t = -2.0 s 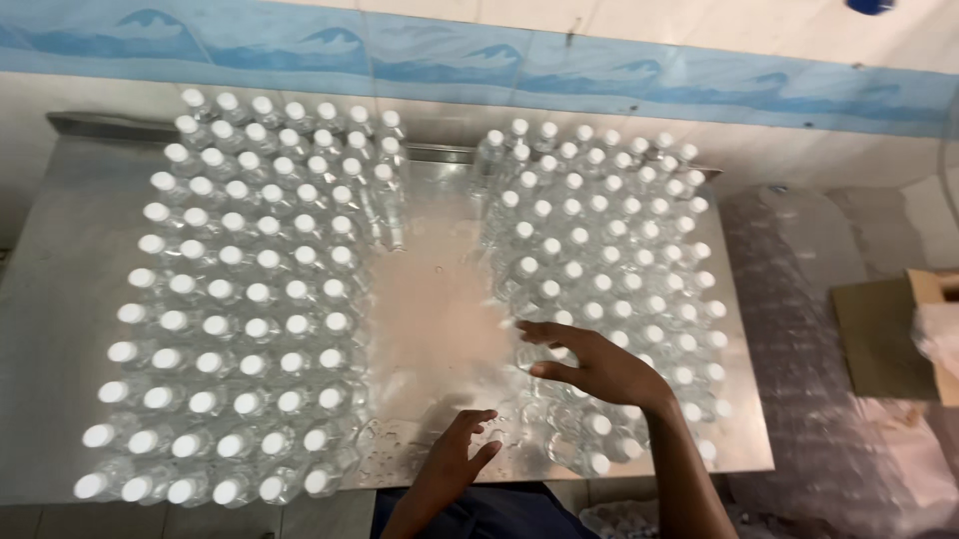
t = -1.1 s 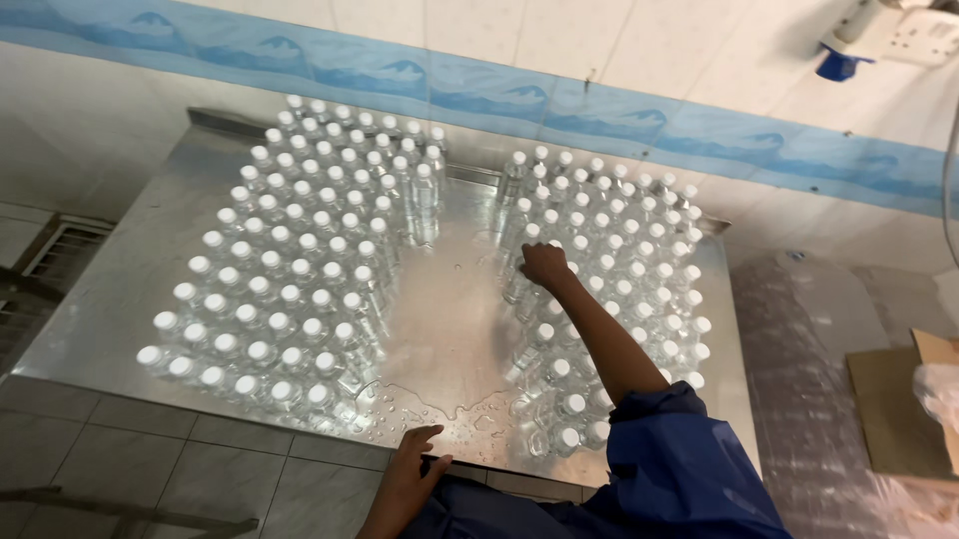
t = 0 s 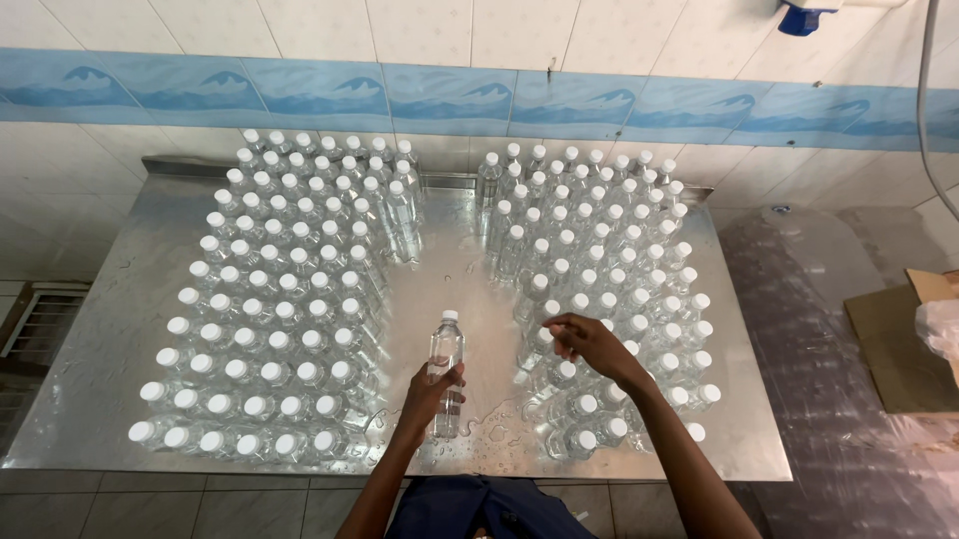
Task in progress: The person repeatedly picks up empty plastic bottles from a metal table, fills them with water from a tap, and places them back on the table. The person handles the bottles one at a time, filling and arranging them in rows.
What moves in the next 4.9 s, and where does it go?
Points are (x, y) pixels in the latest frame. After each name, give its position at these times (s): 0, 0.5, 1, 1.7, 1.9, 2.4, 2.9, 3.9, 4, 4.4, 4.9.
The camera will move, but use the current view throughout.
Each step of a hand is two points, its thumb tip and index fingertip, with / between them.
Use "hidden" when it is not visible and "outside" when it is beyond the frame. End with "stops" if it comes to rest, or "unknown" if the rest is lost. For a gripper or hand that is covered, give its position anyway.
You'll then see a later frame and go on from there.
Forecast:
clear plastic bottle with white cap: (445, 356) (445, 354) (444, 350) (469, 386) (475, 391) (501, 453) (497, 418) (470, 341) (453, 317) (406, 248) (395, 236)
left hand: (463, 373)/(453, 372) (464, 373)/(461, 373) (466, 385)/(450, 361) (489, 433)/(475, 370) (492, 429)/(481, 372) (482, 503)/(510, 471) (498, 468)/(501, 413) (483, 372)/(458, 335) (475, 351)/(432, 311) (463, 375)/(431, 337) (470, 379)/(451, 343)
right hand: (554, 334)/(543, 338) (540, 352)/(529, 350) (528, 357)/(518, 353) (509, 385)/(496, 357) (502, 374)/(534, 374) (536, 458)/(560, 432) (523, 397)/(540, 392) (472, 320)/(480, 323) (455, 302)/(465, 302) (401, 247)/(411, 241) (392, 240)/(391, 214)

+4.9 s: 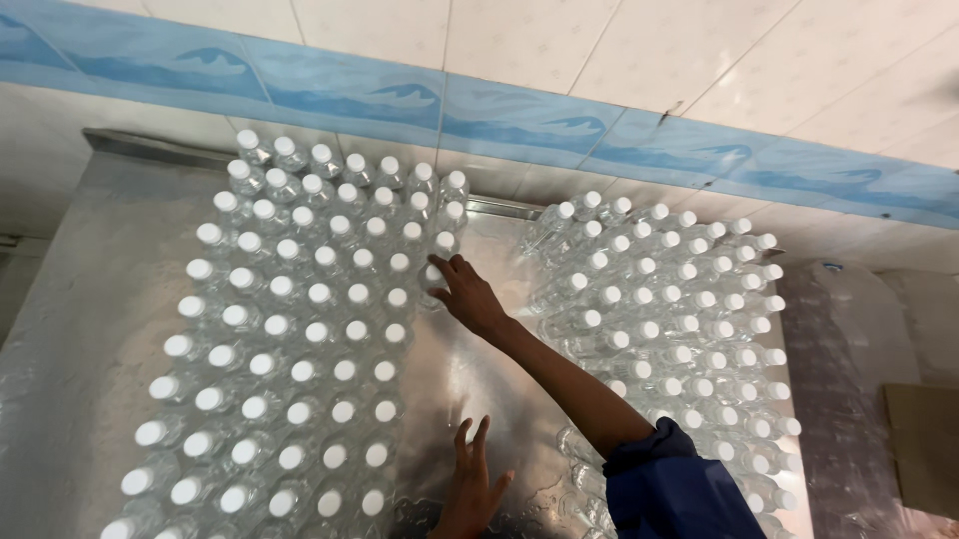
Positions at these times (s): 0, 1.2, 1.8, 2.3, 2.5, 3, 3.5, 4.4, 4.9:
clear plastic bottle with white cap: (548, 228) (506, 317) (517, 453) (494, 465) (496, 462) (493, 460) (501, 467) (496, 460) (485, 466)
left hand: (513, 479)/(490, 427) (493, 472)/(466, 427) (532, 487)/(528, 468) (512, 487)/(504, 488) (517, 492)/(506, 486) (512, 492)/(504, 484) (531, 512)/(508, 476) (516, 499)/(514, 465) (503, 495)/(500, 478)
right hand: (430, 298)/(430, 264) (520, 342)/(513, 301) (614, 470)/(609, 409) outside/(656, 498) outside/(645, 507) outside/(625, 526) outside/(623, 533) outside outside

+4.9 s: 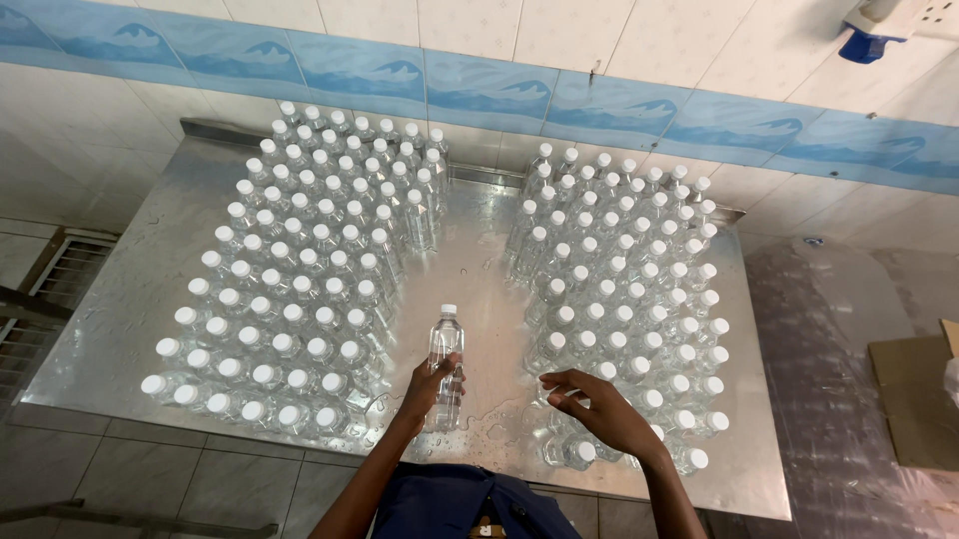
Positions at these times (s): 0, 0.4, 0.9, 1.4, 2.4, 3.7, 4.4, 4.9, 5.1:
clear plastic bottle with white cap: (445, 347) (450, 343) (473, 381) (492, 407) (503, 437) (454, 298) (412, 249) stops
clear plastic bottle with white cap: (521, 229) (521, 229) (521, 229) (521, 229) (521, 229) (521, 229) (521, 229) (519, 231) (499, 236)
left hand: (456, 365)/(460, 366) (461, 365)/(463, 362) (485, 429)/(484, 389) (497, 452)/(496, 412) (483, 473)/(497, 462) (473, 350)/(430, 307) (457, 368)/(445, 332) (458, 367)/(423, 321) (456, 363)/(419, 317)
right hand: (553, 404)/(542, 391) (539, 397)/(529, 381) (511, 379)/(504, 358) (521, 389)/(554, 400) (536, 466)/(543, 424) (442, 296)/(454, 294) (401, 253)/(412, 231) (518, 228)/(528, 217) (492, 247)/(500, 236)

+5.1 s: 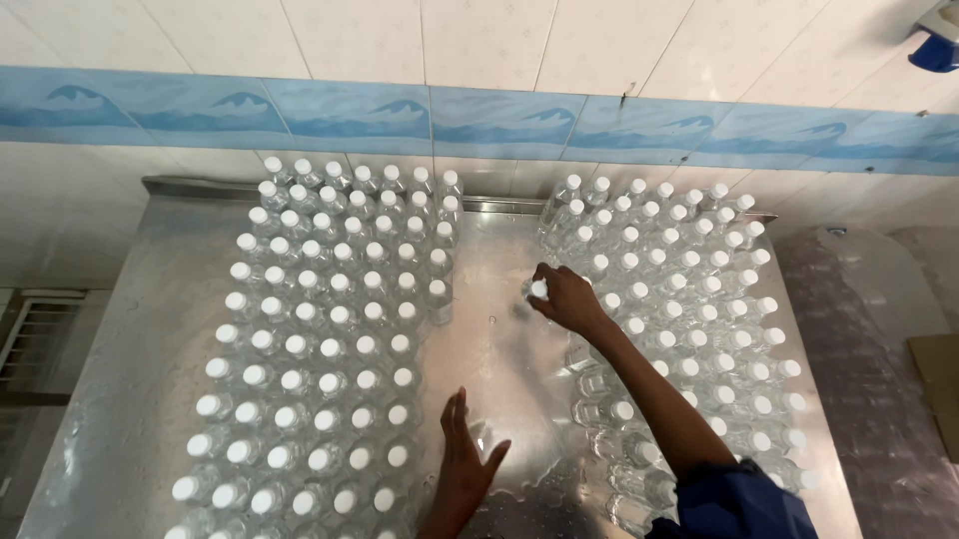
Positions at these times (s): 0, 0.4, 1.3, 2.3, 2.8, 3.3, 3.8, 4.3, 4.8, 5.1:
clear plastic bottle with white cap: (535, 292) (553, 400) (520, 427) (511, 425) (502, 405) (500, 408) (502, 413) (549, 467) (555, 473) (572, 490)
left hand: (512, 450)/(462, 399) (582, 463)/(535, 387) (545, 472)/(512, 440) (552, 469)/(502, 416) (529, 445)/(499, 419) (524, 448)/(490, 419) (527, 454)/(493, 423) (569, 502)/(536, 440) (552, 509)/(549, 457) (571, 523)/(559, 464)
right hand: (530, 306)/(537, 292) (559, 379)/(560, 374) (632, 464)/(613, 453) (604, 486)/(589, 475) (603, 498)/(588, 486) (606, 492)/(591, 484) (604, 495)/(590, 482) (598, 471)/(581, 446) (617, 445)/(587, 437) (630, 512)/(611, 441)

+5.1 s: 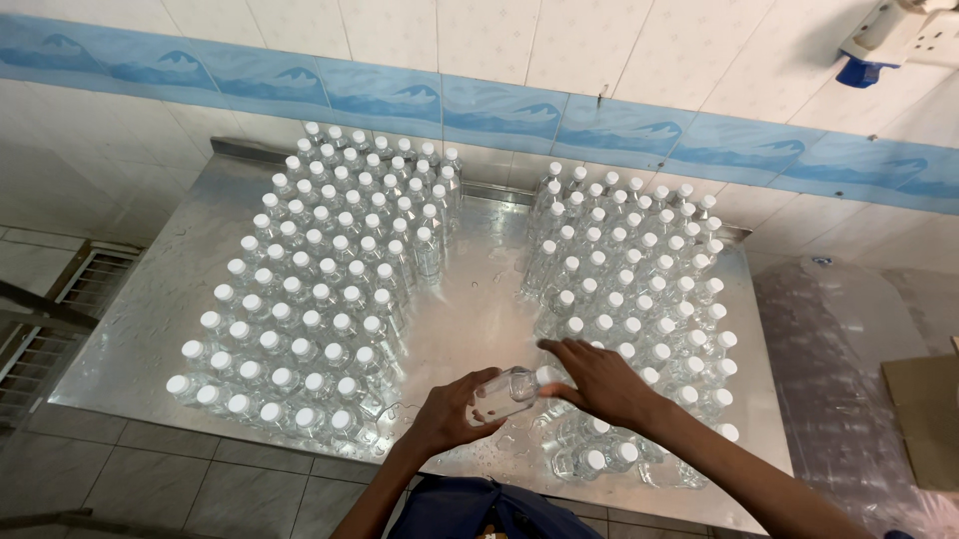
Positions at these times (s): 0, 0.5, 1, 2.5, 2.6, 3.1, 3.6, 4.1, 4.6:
clear plastic bottle with white cap: (505, 395) (508, 399) (511, 387) (492, 407) (493, 407) (477, 365) (423, 282) stops
clear plastic bottle with white cap: (539, 269) (539, 269) (539, 269) (539, 269) (539, 269) (539, 269) (539, 269) (539, 269) (510, 289)
left hand: (503, 431)/(499, 378) (505, 439)/(505, 385) (502, 426)/(499, 374) (477, 439)/(490, 403) (479, 441)/(487, 401) (482, 394)/(462, 351) (472, 406)/(449, 364) (472, 416)/(460, 373) (473, 401)/(459, 361)
right hand: (543, 400)/(542, 354) (537, 377)/(590, 427) (550, 367)/(558, 374) (523, 372)/(543, 396) (524, 372)/(550, 399) (482, 343)/(490, 350) (415, 277)/(428, 273) (527, 271)/(531, 248) (517, 306)/(516, 290)

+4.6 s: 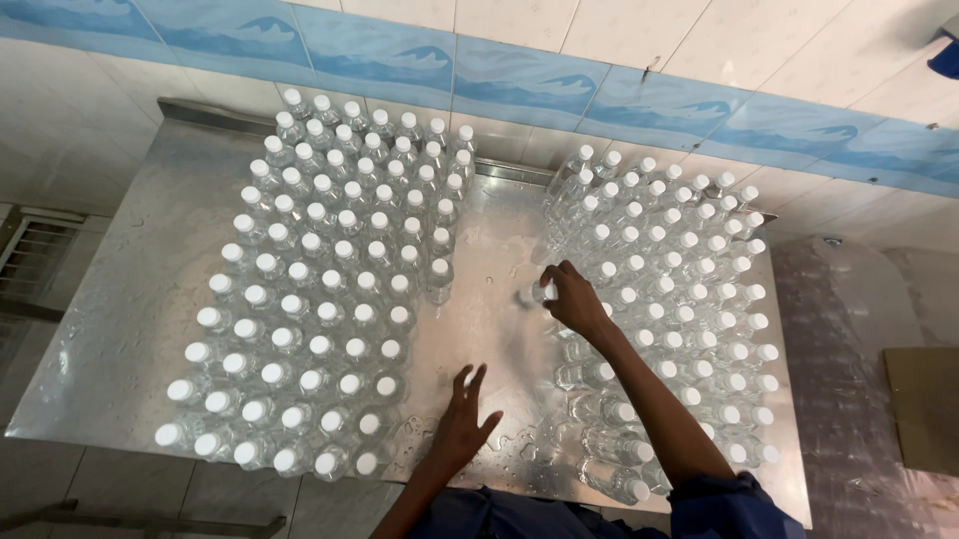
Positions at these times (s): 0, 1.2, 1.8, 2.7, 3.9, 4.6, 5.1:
clear plastic bottle with white cap: (538, 293) (492, 369) (503, 371) (517, 397) (502, 382) (516, 403) (543, 459)
left hand: (503, 421)/(485, 374) (512, 402)/(492, 394) (523, 409)/(505, 398) (546, 441)/(519, 390) (516, 418)/(495, 401) (529, 429)/(512, 387) (538, 520)/(544, 446)
right hand: (545, 313)/(545, 296) (607, 436)/(602, 406) (578, 412)/(576, 391) (568, 429)/(545, 381) (577, 405)/(560, 379) (537, 391)/(576, 413) (559, 486)/(576, 450)

